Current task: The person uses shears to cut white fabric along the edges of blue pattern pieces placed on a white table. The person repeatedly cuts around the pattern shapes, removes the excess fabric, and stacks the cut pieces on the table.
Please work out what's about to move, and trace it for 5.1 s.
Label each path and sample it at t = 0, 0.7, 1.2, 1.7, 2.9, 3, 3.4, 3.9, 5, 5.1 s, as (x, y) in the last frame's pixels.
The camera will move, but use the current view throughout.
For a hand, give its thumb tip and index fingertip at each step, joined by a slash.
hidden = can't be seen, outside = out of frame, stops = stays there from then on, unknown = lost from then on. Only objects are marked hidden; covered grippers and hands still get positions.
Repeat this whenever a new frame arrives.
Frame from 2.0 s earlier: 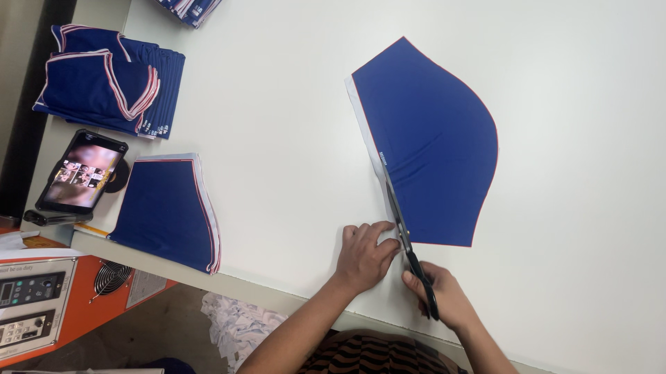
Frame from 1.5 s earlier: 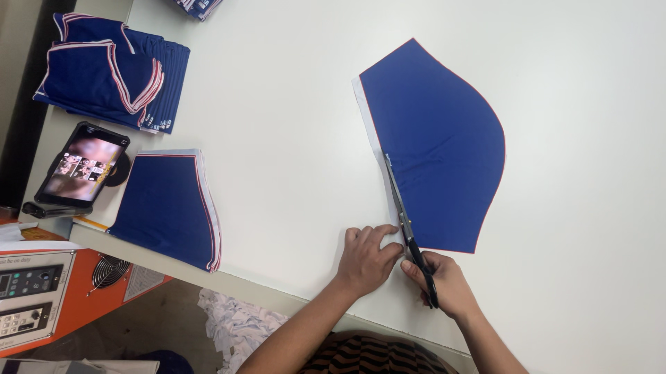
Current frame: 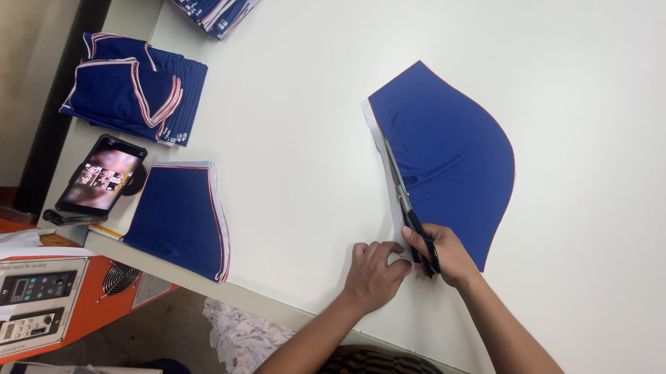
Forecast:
black-handled shears: (404, 199) (399, 178) (397, 171) (394, 162) hidden hidden (577, 335) (605, 343) outside outside
blue sleeve piece: (447, 166) (446, 163) (448, 165) (446, 163) (412, 216) (407, 205) (423, 169) (470, 186) stops
blue sleeve piece with white margin: hidden hidden hidden hidden hidden hidden outside outside (521, 259) (520, 267)
left hand: (406, 270)/(406, 270) (405, 271)/(405, 271) (406, 273)/(406, 272) (407, 274)/(406, 273) (410, 225)/(413, 196) (407, 192)/(406, 153) (359, 137)/(347, 94) (524, 261)/(541, 241) (427, 283)/(436, 263) (435, 274)/(442, 257)
right hand: (404, 228)/(416, 250) (398, 204)/(412, 227) (395, 198)/(408, 221) (390, 190)/(406, 211) unknown

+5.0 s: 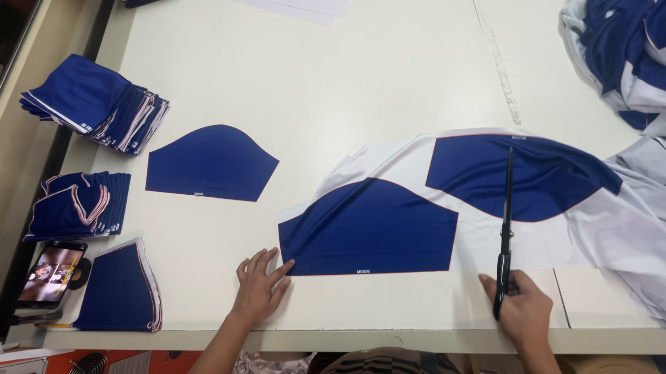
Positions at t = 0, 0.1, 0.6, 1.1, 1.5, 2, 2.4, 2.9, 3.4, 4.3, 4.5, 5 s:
black-handled shears: (506, 235) (504, 233) (486, 278) (462, 308) (513, 244) (511, 266) outside (423, 358) (423, 354) (427, 322) (427, 324) (429, 305)
blue sleeve piece with white margin: (368, 231) (364, 237) (363, 234) (355, 234) (353, 246) (347, 254) (337, 254) (337, 263) stops
white fabric sheet with blue prints: (520, 177) (510, 185) (508, 180) (503, 178) (488, 198) stops
left hand: (288, 280)/(291, 260) (288, 268)/(289, 252) (330, 185)/(321, 171) (308, 172)/(295, 150) (313, 263)/(296, 232) (301, 279)/(281, 248) (347, 331)/(349, 304) (353, 339)/(355, 309) stops
right hand: (483, 280)/(498, 292) (481, 273)/(499, 286) (456, 318)/(464, 335) (439, 349)/(452, 362) (496, 287)/(521, 294) (485, 312)/(518, 317) outside outside outside (410, 353)/(410, 373) (406, 354)/outside (415, 336)/(416, 357)

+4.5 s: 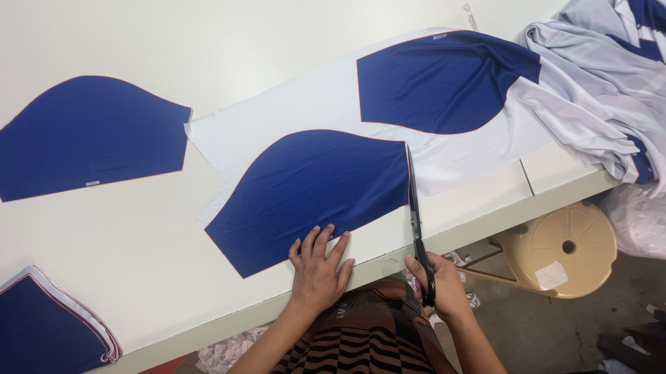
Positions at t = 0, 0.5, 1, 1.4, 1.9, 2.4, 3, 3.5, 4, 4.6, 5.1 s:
black-handled shears: (416, 224) (416, 206) (416, 204) (417, 205) (420, 207) (471, 196) (468, 148) (468, 147) (466, 145) (447, 134) (439, 131)
blue sleeve piece with white margin: (310, 193) (308, 195) (308, 196) (310, 197) (311, 197) (323, 198) (313, 195) (309, 197) (306, 201) stops
left hand: (351, 262)/(346, 236) (350, 263)/(345, 237) (350, 263)/(346, 237) (351, 263)/(347, 238) (352, 264)/(348, 239) (379, 251)/(368, 232) (423, 214)/(406, 197) stops
right hand: (406, 257)/(411, 273) (412, 239)/(414, 257) (407, 233)/(413, 251) (407, 236)/(412, 250) (410, 238)/(414, 253) (494, 223)/(500, 236) (508, 159)/(517, 162) (506, 162)/(519, 162) (503, 164)/(517, 161) (482, 149)/(494, 147) (477, 144)/(490, 140)

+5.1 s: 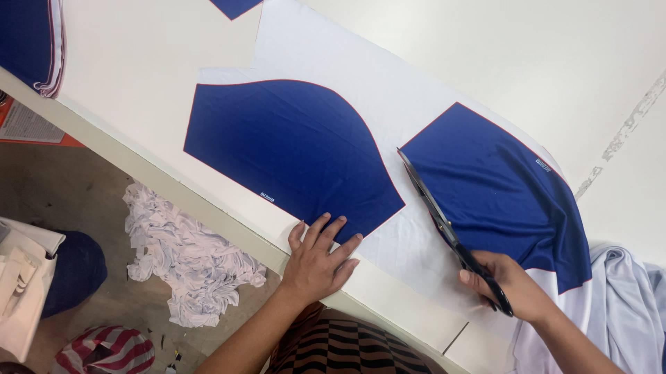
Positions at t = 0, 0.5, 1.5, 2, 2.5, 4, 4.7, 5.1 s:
black-handled shears: (445, 229) (443, 220) (356, 229) (363, 197) (365, 195) (410, 149) (582, 225) (516, 274)
blue sleeve piece with white margin: (287, 149) (287, 149) (309, 176) (306, 166) (309, 164) (301, 165) (302, 157) (316, 160)
white fabric sheet with blue prints: (499, 195) (499, 195) (499, 195) (499, 195) (499, 195) (499, 195) (592, 250) (591, 245)
left hand: (355, 262)/(358, 238) (355, 264)/(359, 240) (244, 125)/(256, 94) (238, 120)/(251, 90) (241, 117)/(254, 88) (238, 122)/(250, 92) (266, 129)/(286, 104) (384, 147)/(421, 139)
right hand: (456, 273)/(470, 284) (453, 263)/(471, 274) (324, 247)/(312, 263) (326, 210)/(315, 227) (324, 206)/(315, 227) (380, 163)/(364, 191) (530, 237)/(521, 264) (474, 295)/(476, 316)

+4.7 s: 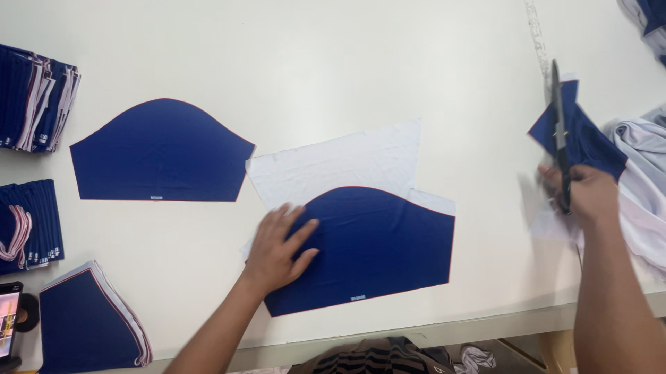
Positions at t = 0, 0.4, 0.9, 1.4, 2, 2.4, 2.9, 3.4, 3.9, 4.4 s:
black-handled shears: (561, 137) (552, 198) (474, 196) (440, 210) (457, 356) (424, 332) (428, 337) (429, 335) (412, 312) (412, 299)
blue sleeve piece with white margin: (356, 247) (360, 239) (398, 151) (389, 174) (383, 185) (383, 186) (382, 191) (379, 189) stops
white fabric sheet with blue prints: (581, 145) (567, 143) (571, 129) stops
left hand: (314, 250)/(315, 222) (395, 191)/(414, 166) (332, 154)/(315, 123) (321, 234)/(293, 207) (379, 297)/(377, 291) (380, 300)/(382, 297) (379, 299)/(382, 297) (376, 298)/(379, 297) stops
right hand: (538, 169)/(549, 189) (542, 235)/(556, 247) (468, 242)/(495, 249) (438, 258)/(467, 256) outside outside outside outside (426, 355)/(441, 361) (427, 342)/(440, 343)

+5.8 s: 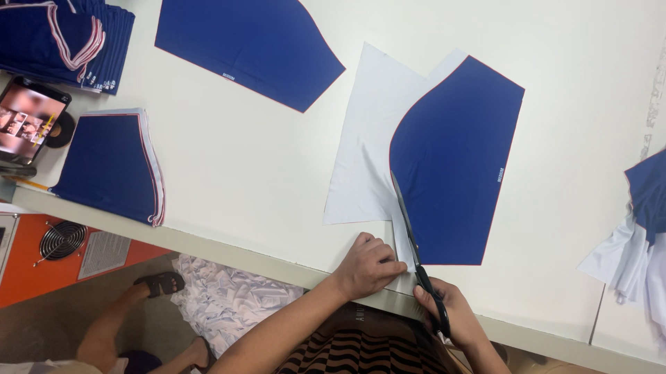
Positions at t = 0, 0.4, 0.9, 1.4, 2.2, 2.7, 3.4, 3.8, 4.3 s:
black-handled shears: (414, 255) (409, 253) (404, 224) (402, 224) (390, 203) (381, 199) (462, 232) (541, 178) (420, 279)
blue sleeve piece with white margin: (451, 161) (451, 158) (464, 156) (461, 149) (460, 147) (462, 146) (420, 186) (446, 164) (455, 160)
left hand: (403, 273)/(404, 270) (401, 271)/(399, 265) (352, 235)/(357, 210) (351, 230)/(355, 207) (347, 227)/(352, 205) (348, 228)/(353, 206) (343, 181)/(351, 145) (356, 220)/(347, 181) (359, 209)/(357, 180)
right hand: (415, 286)/(418, 302) (402, 288)/(414, 306) (394, 259)/(393, 277) (389, 255)/(395, 277) (376, 225)/(371, 245) (360, 225)/(359, 244) (429, 263)/(454, 278) (503, 217)/(533, 220) (424, 318)/(430, 323)

